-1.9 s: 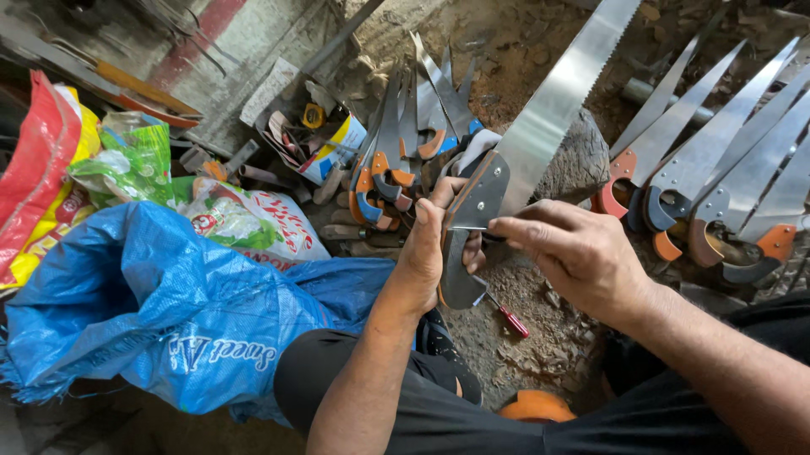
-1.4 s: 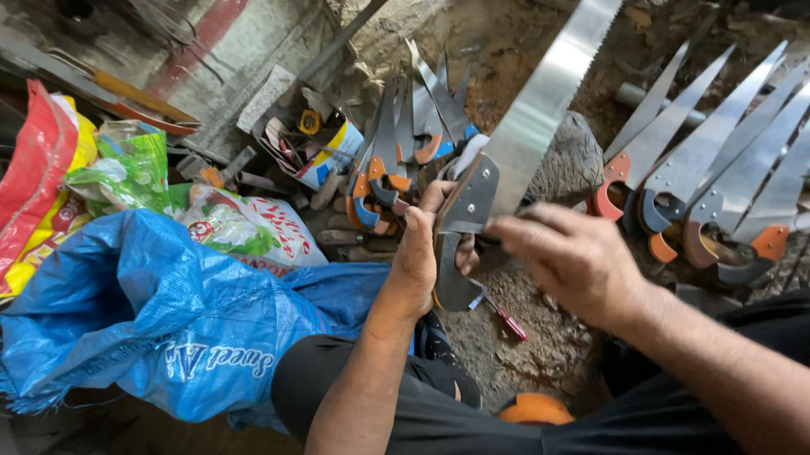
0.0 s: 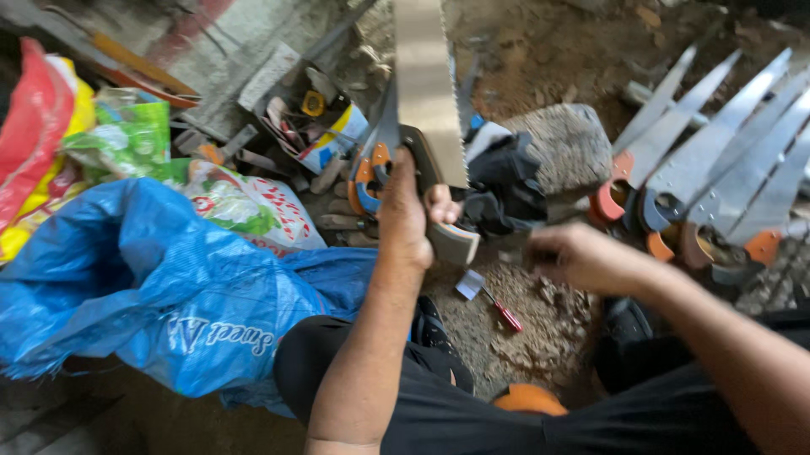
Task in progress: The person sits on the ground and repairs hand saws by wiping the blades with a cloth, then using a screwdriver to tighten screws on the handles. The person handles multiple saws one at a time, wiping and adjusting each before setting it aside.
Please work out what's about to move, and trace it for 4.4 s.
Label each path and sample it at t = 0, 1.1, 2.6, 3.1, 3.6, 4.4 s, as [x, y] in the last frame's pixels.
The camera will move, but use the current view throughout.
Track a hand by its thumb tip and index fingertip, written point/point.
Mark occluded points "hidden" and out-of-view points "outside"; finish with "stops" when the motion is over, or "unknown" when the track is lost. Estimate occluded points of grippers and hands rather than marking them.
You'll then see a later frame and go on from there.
hand saw with dark grey handle: [428, 107] [408, 71] [622, 107] [564, 180] [398, 85] [507, 147]
black cloth: [502, 181] [505, 189] [504, 159] [642, 115] outside [663, 56]
dark-handled metal scraping tool: [529, 255] hidden hidden hidden [514, 278] [514, 278]
left hand: [406, 156]/[429, 168] [485, 176]/[479, 164] [506, 261]/[503, 251] [498, 228]/[491, 216] [345, 194]/[343, 182] [417, 226]/[414, 216]
right hand: [545, 268]/[535, 256] [500, 234]/[502, 193] [525, 162]/[523, 128] [702, 88]/[732, 49] outside [690, 25]/[705, 14]

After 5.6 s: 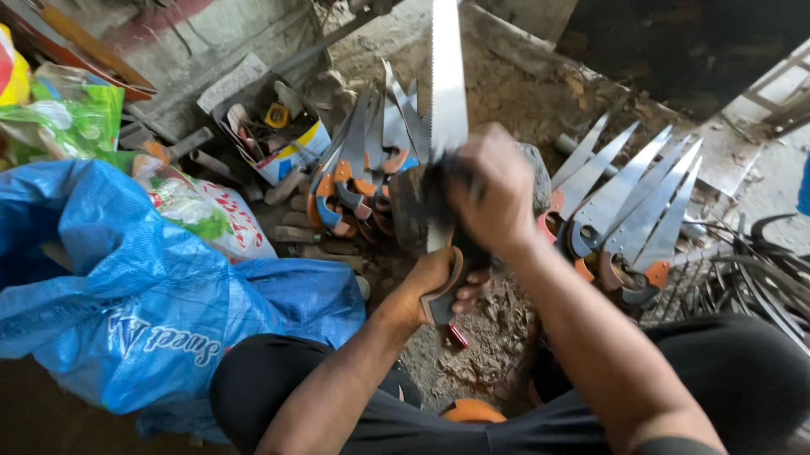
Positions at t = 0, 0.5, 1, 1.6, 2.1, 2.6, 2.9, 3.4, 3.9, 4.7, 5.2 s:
hand saw with dark grey handle: [448, 133] [478, 149] [467, 170] [473, 177] [498, 161] [451, 135] [548, 124] [326, 105] [416, 144] [417, 122] [495, 105]
black cloth: [456, 202] [480, 220] [500, 201] [528, 174] [490, 213] [791, 117] [530, 173] [591, 132] [477, 192] [436, 211] [436, 211]
left hand: [469, 251]/[478, 265] [474, 268]/[480, 278] [473, 282]/[496, 295] [485, 285]/[494, 302] [495, 304]/[496, 323] [412, 210]/[425, 228] [441, 230]/[438, 204] [326, 180]/[314, 186] [400, 203]/[394, 200] [397, 193]/[396, 200] [467, 194]/[467, 188]
right hand: [462, 175]/[465, 158] [474, 217]/[490, 187] unknown

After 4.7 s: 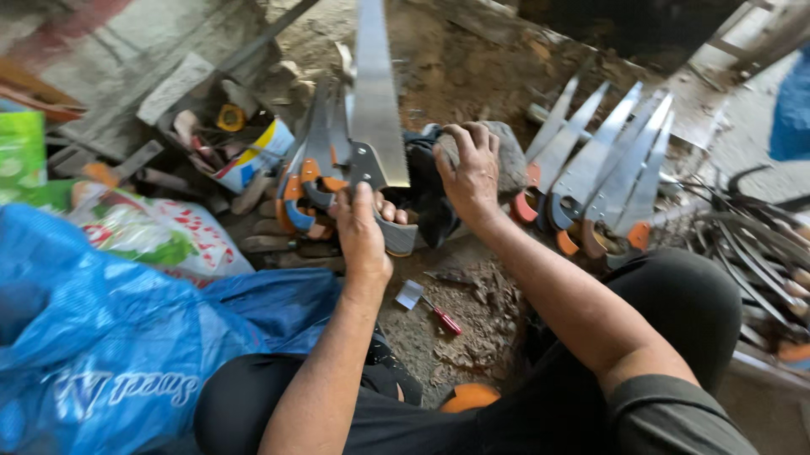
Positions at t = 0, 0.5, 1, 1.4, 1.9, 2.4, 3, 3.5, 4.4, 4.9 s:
hand saw with dark grey handle: [376, 107] [465, 85] [651, 120] [657, 207] [661, 225] [658, 218] stops
hand saw with orange and grey handle: [316, 143] [316, 143] [316, 143] [316, 143] [316, 143] [316, 143] [316, 143] [315, 146] [306, 141] [265, 29]
left hand: [365, 184]/[365, 191] [440, 183]/[441, 174] [451, 191]/[450, 174] [444, 194]/[447, 182] [449, 199]/[454, 188] [436, 191]/[438, 179] [207, 186]/[214, 191] [313, 201]/[315, 207] [310, 185]/[300, 174] [277, 141]/[279, 151]
right hand: [433, 157]/[444, 136] [453, 212]/[460, 166] [614, 184]/[632, 180] [627, 252]/[623, 252] [634, 273]/[623, 276] [625, 266]/[628, 272] [501, 150]/[502, 137] [453, 199]/[448, 182] [482, 297]/[480, 293] [453, 296]/[442, 283]

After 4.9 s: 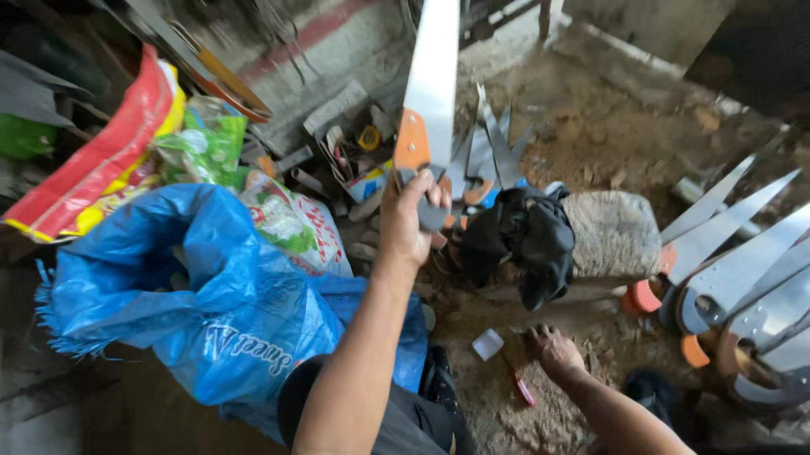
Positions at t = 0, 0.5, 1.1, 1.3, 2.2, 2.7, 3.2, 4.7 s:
hand saw with orange and grey handle: [430, 82] [527, 86] [607, 210] [585, 219] [577, 218] [576, 200] [593, 210] [576, 253]
red-handled screwdriver: [520, 384] [520, 384] [520, 384] [520, 384] [570, 356] [618, 328] [609, 312] [614, 323]
dark-handled metal scraping tool: [528, 334] [524, 344] [642, 279] [620, 309] [541, 353] stops
left hand: [425, 177]/[423, 185] [466, 229]/[471, 228] [548, 278]/[558, 262] [543, 276]/[545, 262] [526, 262]/[528, 251] [527, 264]/[527, 257] [548, 274]/[548, 269] [544, 297]/[543, 266]
right hand: [540, 351]/[532, 334] [521, 360]/[520, 348] [644, 302]/[643, 284] [618, 324]/[619, 308] [519, 380]/[523, 364] [615, 343]/[614, 328] [610, 332]/[615, 305] [617, 341]/[623, 314]

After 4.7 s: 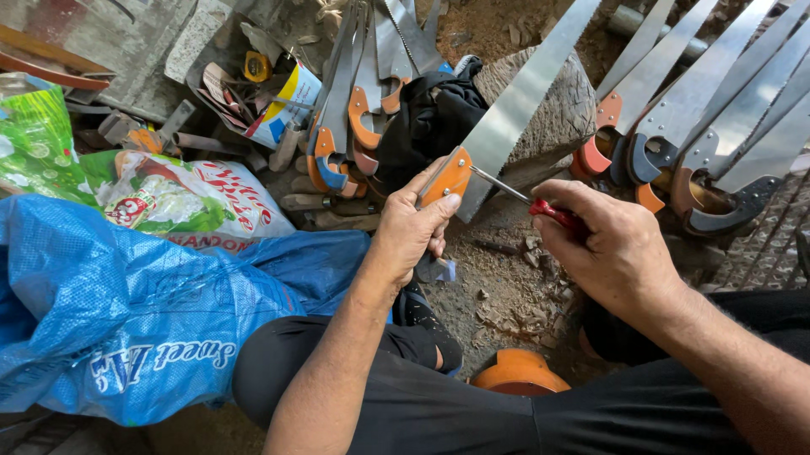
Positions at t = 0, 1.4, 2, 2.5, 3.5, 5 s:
red-handled screwdriver: [537, 205] [533, 208] [532, 206] [521, 200] [507, 199] [505, 195]
right hand: [539, 227]/[540, 193] [534, 225]/[535, 196] [532, 220]/[531, 197] [525, 216]/[532, 205] [527, 227]/[509, 198] [526, 220]/[513, 194]

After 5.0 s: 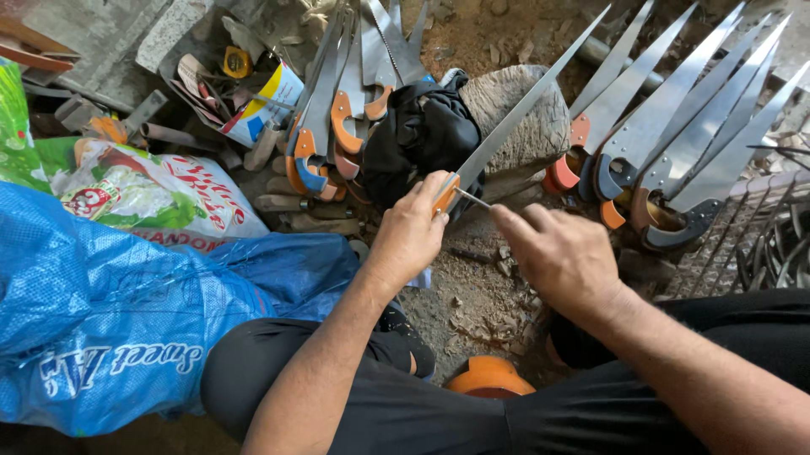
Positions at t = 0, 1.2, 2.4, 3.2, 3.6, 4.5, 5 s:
left hand: [447, 216]/[448, 173] [447, 214]/[449, 173] [448, 213]/[451, 169] [447, 215]/[452, 170] [446, 213]/[448, 171] [433, 203]/[435, 184] [440, 194]/[434, 182]
right hand: [512, 235]/[502, 210] [507, 221]/[498, 208] [499, 219]/[490, 200] [500, 221]/[491, 202] [502, 217]/[487, 203] [504, 242]/[497, 209] [497, 243]/[492, 209]

